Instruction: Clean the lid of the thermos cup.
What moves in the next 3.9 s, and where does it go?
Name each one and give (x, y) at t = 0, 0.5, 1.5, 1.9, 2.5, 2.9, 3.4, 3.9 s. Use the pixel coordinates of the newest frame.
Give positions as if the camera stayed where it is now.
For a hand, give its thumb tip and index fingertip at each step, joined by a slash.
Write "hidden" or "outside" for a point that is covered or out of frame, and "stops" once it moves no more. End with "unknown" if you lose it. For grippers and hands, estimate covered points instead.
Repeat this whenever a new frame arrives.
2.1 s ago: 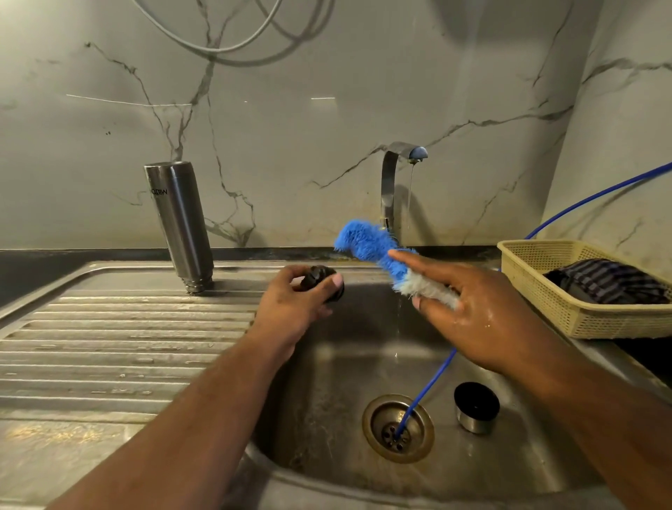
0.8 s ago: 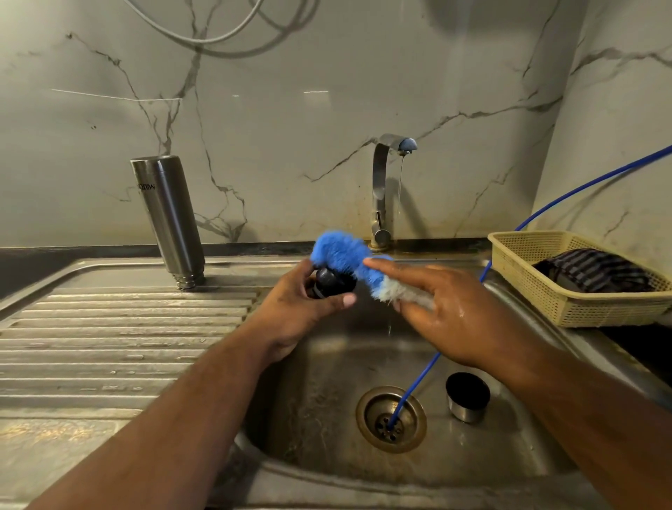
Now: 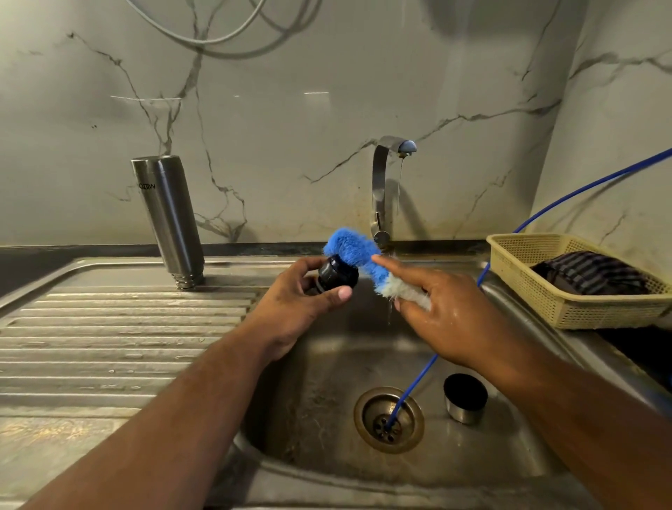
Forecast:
black thermos lid: (336, 274) (330, 274) (344, 282) (332, 276) (314, 270) (316, 273) (342, 273) (306, 245)
blue and white bottle brush: (372, 267) (362, 265) (371, 262) (366, 263) (358, 263) (364, 266) (389, 251) (360, 263)
left hand: (355, 295)/(336, 263) (344, 289)/(332, 261) (357, 307)/(334, 267) (347, 297)/(321, 262) (343, 277)/(313, 272) (335, 287)/(310, 262) (326, 286)/(334, 255) (308, 256)/(313, 259)
right hand: (392, 293)/(374, 246) (389, 293)/(367, 244) (395, 293)/(365, 245) (389, 296)/(361, 245) (380, 297)/(352, 248) (379, 302)/(351, 258) (399, 277)/(383, 254) (378, 279)/(365, 255)

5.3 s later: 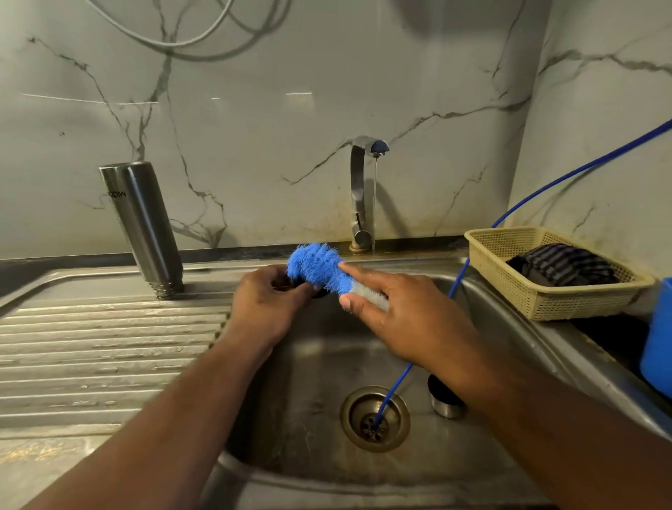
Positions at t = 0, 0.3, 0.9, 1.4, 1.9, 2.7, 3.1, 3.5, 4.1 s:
black thermos lid: (304, 286) (314, 278) (295, 272) (305, 269) (354, 290) (317, 286) (311, 276) (292, 268) (338, 285)
blue and white bottle brush: (336, 276) (341, 266) (354, 255) (346, 250) (350, 237) (344, 243) (338, 265) (340, 266) (441, 195)
left hand: (316, 280)/(309, 274) (329, 281)/(314, 268) (322, 277)/(310, 255) (334, 281)/(321, 255) (383, 316)/(373, 276) (337, 281)/(332, 271) (343, 293)/(314, 256) (323, 280)/(268, 233) (360, 309)/(336, 258)
right hand: (340, 293)/(343, 250) (346, 285)/(349, 243) (363, 286)/(358, 234) (360, 277)/(356, 235) (363, 251)/(359, 216) (355, 268)/(355, 223) (349, 286)/(344, 242) (356, 289)/(350, 249) (484, 192)/(435, 152)

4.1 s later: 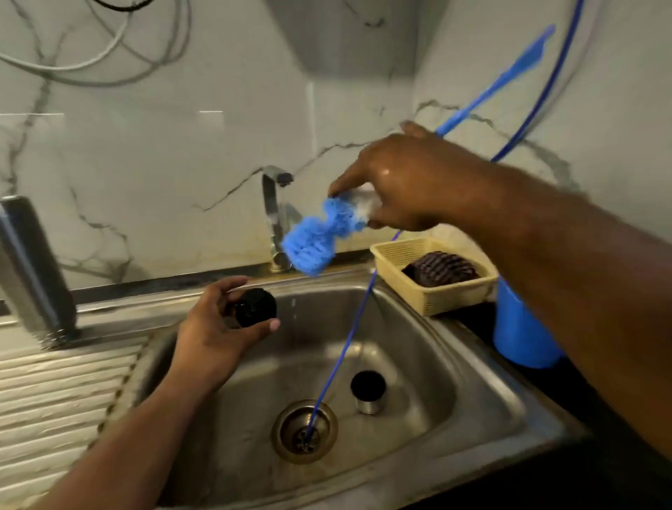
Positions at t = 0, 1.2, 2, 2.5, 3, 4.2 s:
black thermos lid: (253, 308) (300, 313) (269, 309) (296, 295) (292, 295) (292, 283)
blue and white bottle brush: (338, 219) (534, 288) stops
left hand: (276, 329)/(249, 283) (320, 338)/(297, 283) (271, 342)/(250, 293) (279, 251)/(272, 245) (275, 237)/(280, 246) (290, 286)/(282, 266)
right hand: (363, 219)/(324, 186) (579, 262)/(489, 247) (249, 320)/(263, 299) (276, 303)/(295, 286) (270, 300)/(291, 284) (299, 282)/(300, 269)

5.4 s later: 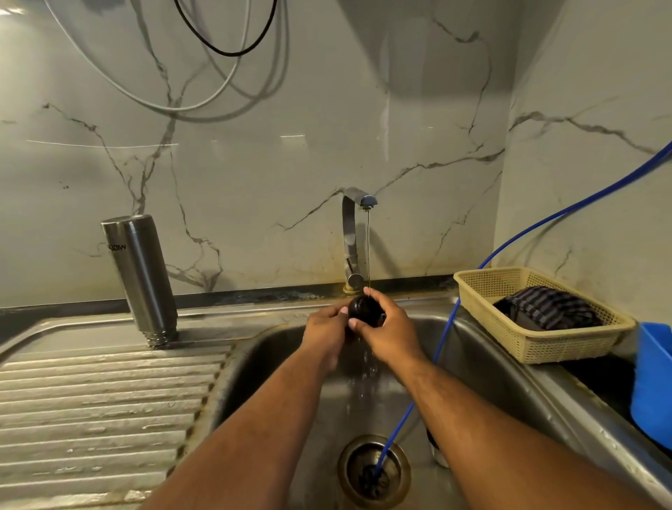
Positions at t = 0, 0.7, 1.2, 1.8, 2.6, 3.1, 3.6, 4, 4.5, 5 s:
black thermos lid: (363, 311) (378, 311) (366, 305) (364, 309) (360, 324) (360, 317) (369, 332) (369, 332) (356, 319) (312, 344)
left hand: (344, 310)/(355, 305) (365, 307)/(365, 291) (353, 305)/(358, 295) (356, 316)/(369, 313) (361, 331)/(359, 306) (346, 340)/(347, 329) (346, 364)/(339, 338) (344, 356)/(329, 315) (364, 333)/(351, 302) (324, 367)/(320, 335)
right hand: (350, 318)/(367, 284) (377, 298)/(378, 298) (376, 295)/(377, 290) (362, 312)/(368, 284) (370, 308)/(363, 304) (348, 323)/(367, 291) (354, 340)/(367, 309) (354, 329)/(371, 326) (363, 301)/(340, 344) (363, 316)/(361, 347)

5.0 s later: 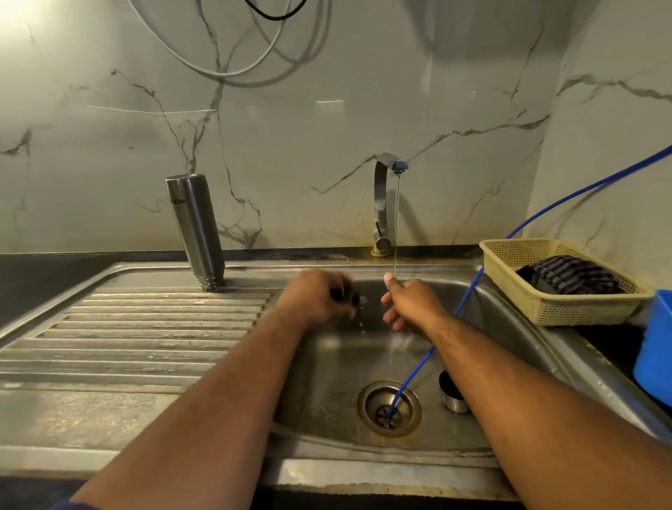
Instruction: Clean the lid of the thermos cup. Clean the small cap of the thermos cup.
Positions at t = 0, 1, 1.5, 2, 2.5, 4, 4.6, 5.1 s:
black thermos lid: (341, 293) (256, 264) (252, 268) stops
small steel thermos cap: (453, 393) (453, 393) (453, 393) (444, 385) (436, 378) (386, 281) (388, 276) (384, 253)
left hand: (351, 315)/(349, 289) (259, 270)/(248, 258) (345, 273)/(331, 257) (385, 325)/(380, 316) (369, 321)/(368, 314) (391, 295)/(382, 260) (396, 287)/(386, 255) (406, 275)/(381, 239)
right hand: (388, 274)/(384, 302) (343, 274)/(351, 296) (373, 250)/(377, 279) unknown

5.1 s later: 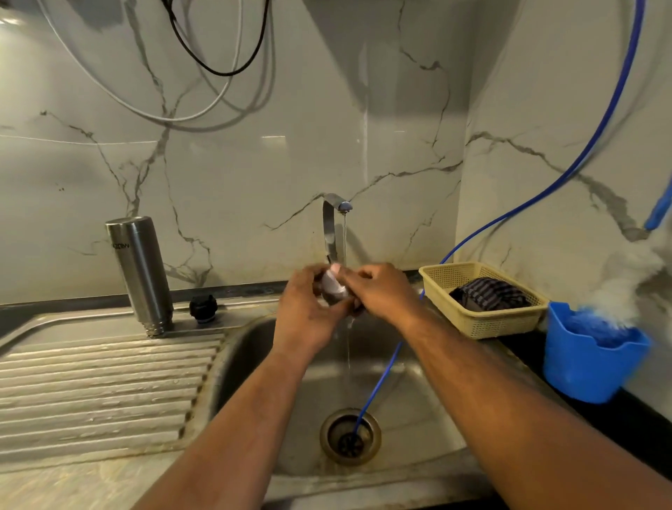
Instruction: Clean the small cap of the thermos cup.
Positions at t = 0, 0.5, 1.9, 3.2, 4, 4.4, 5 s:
small steel thermos cap: (335, 286) (351, 332) (443, 345) (301, 317) (298, 314) (297, 329) (313, 318)
blue and white bottle brush: (611, 307) (611, 307) (609, 321) (333, 299) (337, 308) (334, 318) (344, 304)
left hand: (356, 305)/(332, 273) (371, 353)/(360, 324) (455, 362)/(439, 324) (326, 331)/(313, 311) (316, 328)/(317, 321) (316, 337)/(318, 327) (312, 323)/(318, 318)
right hand: (333, 267)/(343, 292) (348, 319)/(367, 344) (635, 329)/(577, 303) (349, 310)/(337, 285) (351, 321)/(342, 291) (349, 328)/(339, 300) (355, 317)/(347, 291)

